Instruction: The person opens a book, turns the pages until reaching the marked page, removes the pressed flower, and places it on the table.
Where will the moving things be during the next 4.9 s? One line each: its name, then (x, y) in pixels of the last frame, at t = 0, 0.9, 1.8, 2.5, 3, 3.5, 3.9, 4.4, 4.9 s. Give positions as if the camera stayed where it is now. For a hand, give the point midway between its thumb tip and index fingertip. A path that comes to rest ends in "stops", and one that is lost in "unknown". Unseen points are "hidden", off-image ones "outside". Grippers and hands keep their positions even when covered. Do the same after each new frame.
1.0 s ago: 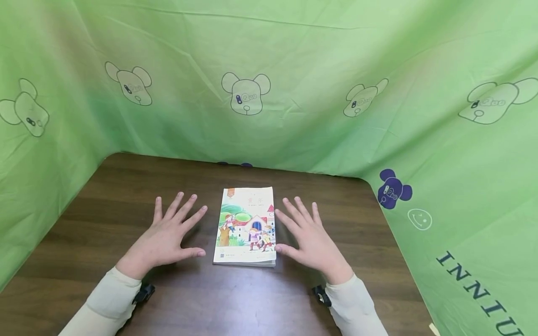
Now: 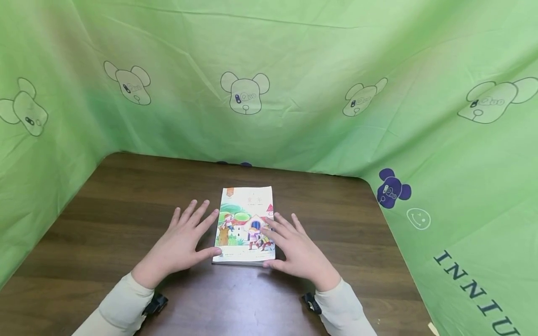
illustrated paperback book: (245, 225) (246, 226) (245, 226) (244, 226) (238, 225) (234, 225) (231, 224) (227, 223) (223, 225)
left hand: (234, 230) (254, 247) (254, 249) (239, 227) (226, 225) (220, 230) (212, 231) (209, 231) (212, 234)
right hand: (276, 246) (278, 251) (280, 236) (279, 242) (276, 255) (278, 257) (279, 257) stops

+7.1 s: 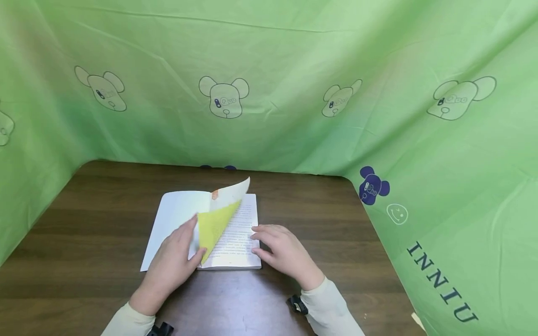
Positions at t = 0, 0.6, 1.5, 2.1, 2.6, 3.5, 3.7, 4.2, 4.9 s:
left hand: (215, 232) (210, 231) (209, 247) (217, 249) (219, 252) (232, 261) (232, 259) (222, 236) (216, 237)
right hand: (266, 244) (266, 258) (265, 257) (264, 259) (265, 260) (269, 247) (268, 243) (269, 242) (266, 256)

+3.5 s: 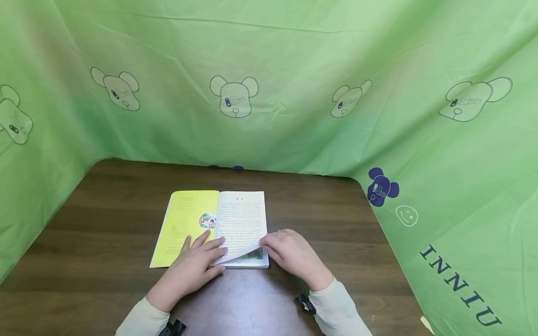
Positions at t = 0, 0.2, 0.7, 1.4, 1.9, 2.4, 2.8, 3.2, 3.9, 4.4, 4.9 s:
left hand: (240, 259) (240, 258) (230, 235) (224, 235) (227, 244) (224, 250) (227, 250) (232, 250) (242, 258) (236, 243) (224, 231)
right hand: (276, 246) (276, 242) (276, 241) (273, 255) (273, 258) unknown

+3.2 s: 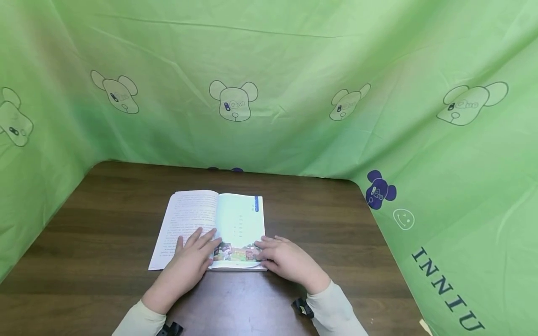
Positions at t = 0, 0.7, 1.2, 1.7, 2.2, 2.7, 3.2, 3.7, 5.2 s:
left hand: (230, 251) (240, 259) (235, 243) (222, 233) (225, 240) (234, 251) (234, 256) (237, 258) (225, 234)
right hand: (274, 261) (273, 250) (279, 236) (273, 250) (271, 256) (268, 259) (270, 261) (274, 257) (268, 256)

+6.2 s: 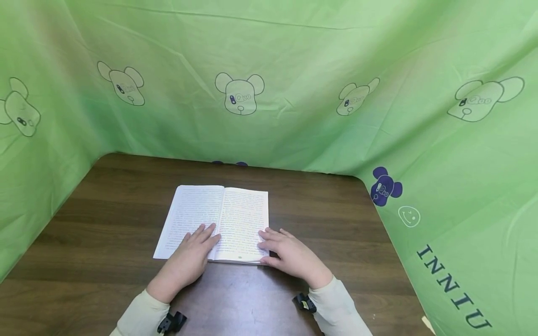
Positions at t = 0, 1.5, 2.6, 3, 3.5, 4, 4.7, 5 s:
left hand: (227, 243) (240, 247) (227, 225) (228, 226) (229, 230) (227, 239) (228, 237) (231, 242)
right hand: (275, 254) (276, 242) (272, 252) (273, 254) (273, 254) (273, 252) (278, 257) (276, 249)

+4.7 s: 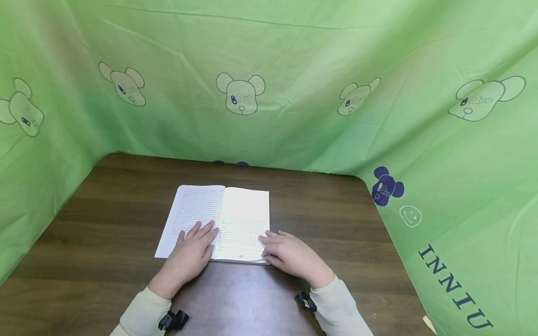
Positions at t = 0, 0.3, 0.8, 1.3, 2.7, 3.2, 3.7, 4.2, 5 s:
left hand: (229, 238) (233, 243) (242, 250) (239, 243) (224, 227) (226, 231) (227, 237) (235, 245) (238, 245)
right hand: (280, 258) (278, 250) (276, 242) (279, 234) (274, 254) (275, 253) (279, 256) (279, 247) (277, 230)

